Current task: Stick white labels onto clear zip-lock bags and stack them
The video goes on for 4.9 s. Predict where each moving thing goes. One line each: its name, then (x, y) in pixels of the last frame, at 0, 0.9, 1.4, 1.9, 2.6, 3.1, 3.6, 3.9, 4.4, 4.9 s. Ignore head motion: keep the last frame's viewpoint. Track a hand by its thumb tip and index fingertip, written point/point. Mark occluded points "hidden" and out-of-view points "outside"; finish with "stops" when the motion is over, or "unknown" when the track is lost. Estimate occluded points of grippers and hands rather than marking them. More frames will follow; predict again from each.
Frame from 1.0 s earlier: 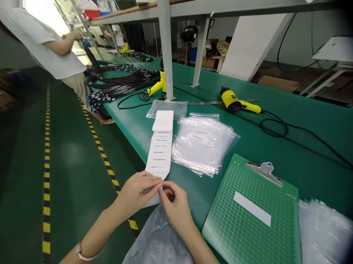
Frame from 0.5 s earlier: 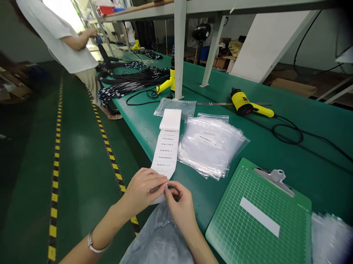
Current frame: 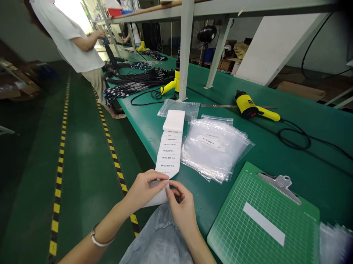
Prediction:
white printed label: (159, 185) (209, 201) outside outside outside outside outside outside (280, 245) (324, 198)
clear zip-lock bag: hidden outside outside outside outside (329, 238) (268, 243) (264, 237) (268, 230) (268, 228)
folded strip of white labels: (170, 149) (182, 139) stops
left hand: (167, 181)/(169, 179) (209, 213)/(209, 194) outside/(326, 257) outside (352, 225)/(323, 214) (320, 203)/(301, 198) (268, 206)/(269, 199) (260, 210)/(265, 198) (256, 203)/(264, 177) (255, 202)/(263, 178)
right hand: (167, 188)/(164, 183) (220, 203)/(211, 198) outside unknown

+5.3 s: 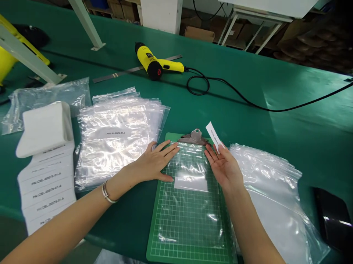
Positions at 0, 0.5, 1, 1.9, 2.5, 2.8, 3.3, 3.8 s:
white printed label: (214, 137) (221, 142) (231, 164) (192, 185) (192, 185) (192, 185) (190, 183) (199, 185)
left hand: (177, 181)/(180, 148) (174, 186)/(180, 148) (174, 184)/(180, 148) (173, 186)/(180, 148) (174, 185)/(180, 149) (174, 184)/(180, 149) (179, 190)/(188, 163) (180, 209)/(195, 188)
right hand: (218, 143)/(220, 142) (224, 148)/(225, 146) (239, 170)/(240, 166) (201, 183)/(200, 179) (200, 183)/(199, 180) (199, 182)/(198, 181) (200, 180)/(196, 180) (206, 184)/(206, 190)

